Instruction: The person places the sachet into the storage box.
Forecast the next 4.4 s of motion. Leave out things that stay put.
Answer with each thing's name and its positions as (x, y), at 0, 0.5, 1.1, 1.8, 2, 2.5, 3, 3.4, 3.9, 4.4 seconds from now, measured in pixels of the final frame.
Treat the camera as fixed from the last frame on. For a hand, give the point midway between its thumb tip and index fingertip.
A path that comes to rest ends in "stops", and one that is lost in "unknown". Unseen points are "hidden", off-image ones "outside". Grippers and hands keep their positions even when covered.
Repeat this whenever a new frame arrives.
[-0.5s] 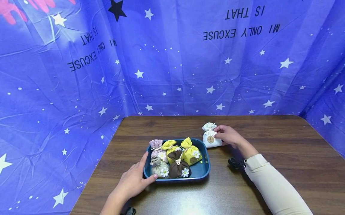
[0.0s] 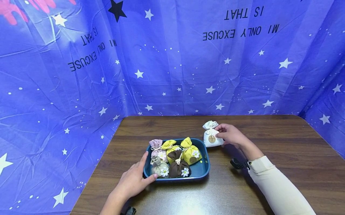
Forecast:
white drawstring sachet with round tag: (212, 136) (214, 137) (215, 137) (205, 144) (202, 146) (196, 152) (192, 156) (192, 160) (192, 161) (197, 164)
right hand: (215, 135) (218, 136) (219, 135) (210, 141) (207, 144) (200, 149) (196, 152) (194, 155) (195, 158) unknown

